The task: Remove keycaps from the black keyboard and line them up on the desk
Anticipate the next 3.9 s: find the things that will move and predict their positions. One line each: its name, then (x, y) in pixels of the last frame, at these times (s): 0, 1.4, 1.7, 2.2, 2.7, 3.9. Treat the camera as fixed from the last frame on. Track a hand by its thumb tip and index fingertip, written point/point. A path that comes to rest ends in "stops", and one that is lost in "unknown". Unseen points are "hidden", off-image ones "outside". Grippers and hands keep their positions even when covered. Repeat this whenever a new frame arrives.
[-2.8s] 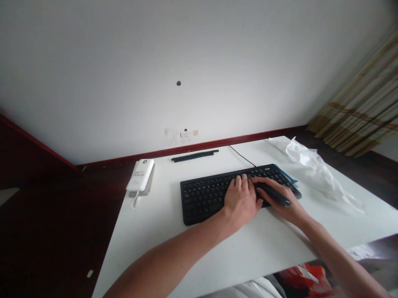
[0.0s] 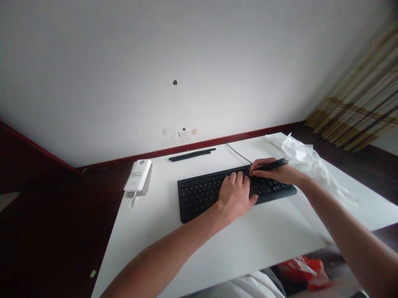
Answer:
black keycap puller tool: (271, 166) (256, 154) (254, 153) (255, 155) (260, 156) (264, 157)
left hand: (257, 195)/(247, 179) (249, 174)/(247, 173) (249, 174)/(246, 172) (249, 174)/(246, 171) (250, 175)/(246, 172) (253, 177)/(246, 172)
right hand: (252, 173)/(252, 174) (250, 164)/(248, 164) (249, 161)/(247, 162) (249, 164)/(249, 165) (252, 163)/(252, 164) (254, 167)/(252, 170)

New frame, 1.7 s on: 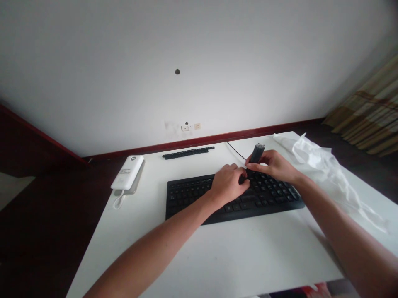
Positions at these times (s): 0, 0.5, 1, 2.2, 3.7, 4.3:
black keycap puller tool: (256, 156) (257, 160) (263, 161) (268, 162) (278, 185) (274, 184)
right hand: (248, 166)/(247, 166) (248, 171)/(247, 171) (252, 170)/(252, 170) (253, 174)/(251, 175) (255, 185)/(253, 183) (252, 181)/(251, 180)

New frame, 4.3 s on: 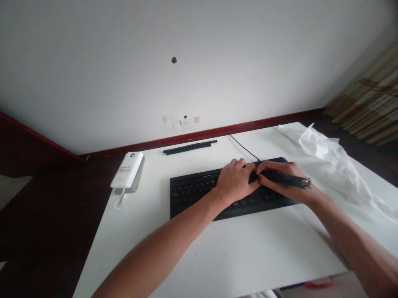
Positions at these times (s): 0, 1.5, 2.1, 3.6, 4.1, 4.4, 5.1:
black keycap puller tool: (284, 179) (286, 155) (281, 165) (279, 166) (278, 162) (277, 165) (264, 158)
left hand: (260, 179)/(253, 171) (260, 176)/(257, 162) (259, 178)/(254, 172) (254, 176)/(251, 171) (254, 174)/(251, 172) (256, 177)/(251, 171) (258, 177)/(254, 164)
right hand: (259, 176)/(258, 175) (262, 155)/(268, 168) (260, 163)/(259, 175) (261, 163)/(259, 170) (261, 161)/(261, 173) (259, 162)/(260, 174) (251, 159)/(254, 171)

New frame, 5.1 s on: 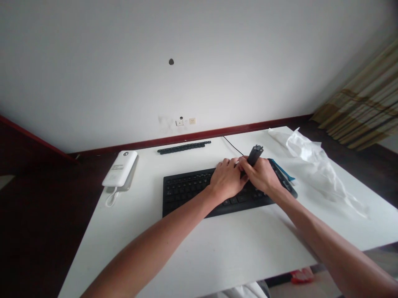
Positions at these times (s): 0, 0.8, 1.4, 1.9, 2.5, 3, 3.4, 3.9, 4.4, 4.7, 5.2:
black keycap puller tool: (252, 158) (270, 155) (281, 159) (279, 158) (276, 158) (277, 157) (288, 139) (281, 143) (278, 144) stops
left hand: (247, 176)/(244, 163) (248, 175)/(247, 163) (242, 175)/(240, 169) (241, 173)/(239, 171) (241, 172)/(239, 171) (241, 174)/(239, 171) (240, 176)/(246, 167) (246, 173)/(245, 171) (246, 172)/(244, 172) (245, 171)/(244, 171) (237, 176)/(239, 173)
right hand: (241, 159)/(243, 170) (252, 159)/(255, 170) (259, 155)/(259, 167) (257, 155)/(258, 167) (255, 156)/(256, 168) (256, 156)/(257, 167) (265, 137)/(268, 148) (259, 141)/(260, 152) stops

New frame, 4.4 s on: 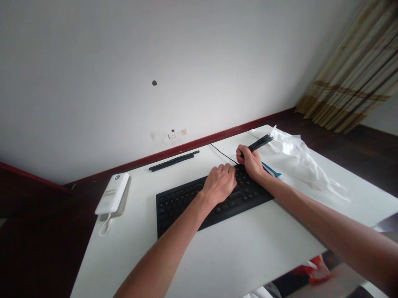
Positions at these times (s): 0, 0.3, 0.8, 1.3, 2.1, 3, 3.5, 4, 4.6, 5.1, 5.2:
black keycap puller tool: (256, 146) (256, 146) (256, 146) (255, 146) (258, 151) (229, 171) (233, 161) (216, 148) (205, 151) stops
black keycap: hidden hidden (224, 176) (217, 169) (219, 170) (217, 174) (223, 163) (209, 154) (201, 156) stops
left hand: (234, 177)/(232, 176) (233, 176)/(232, 176) (226, 182)/(227, 179) (221, 172)/(220, 170) (221, 173)/(215, 170) (219, 170)/(220, 173) (194, 163)/(198, 164) (157, 176)/(159, 178) stops
right hand: (238, 145)/(242, 155) (238, 146)/(242, 156) (239, 146)/(241, 156) (238, 147)/(240, 157) (245, 147)/(236, 158) (221, 174)/(216, 170) (226, 166)/(225, 161) (210, 156)/(209, 151) (203, 156)/(202, 153) stops

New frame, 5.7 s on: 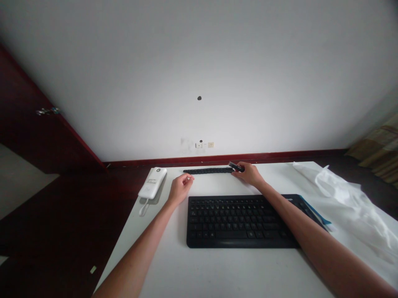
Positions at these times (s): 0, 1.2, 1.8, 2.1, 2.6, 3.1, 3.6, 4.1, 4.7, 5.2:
black keycap puller tool: (237, 167) (230, 173) (220, 180) (220, 180) (212, 176) (213, 180) (214, 180) (214, 180) (219, 178) (228, 176)
left hand: (193, 179)/(194, 181) (202, 183)/(204, 184) (203, 183)/(202, 185) (202, 181)/(199, 185) (198, 179)/(198, 180) (207, 190)/(209, 174) (209, 193)/(212, 178) (208, 192)/(212, 178) (204, 184)/(206, 182) (195, 176)/(201, 178)
right hand: (233, 172)/(237, 172) (224, 167)/(218, 177) (215, 181)/(211, 177) (216, 181)/(211, 177) (215, 179)/(212, 172) (213, 184)/(209, 177) (213, 185)/(214, 179) (214, 185)/(213, 179) (218, 174)/(216, 166) (219, 174)/(220, 174)

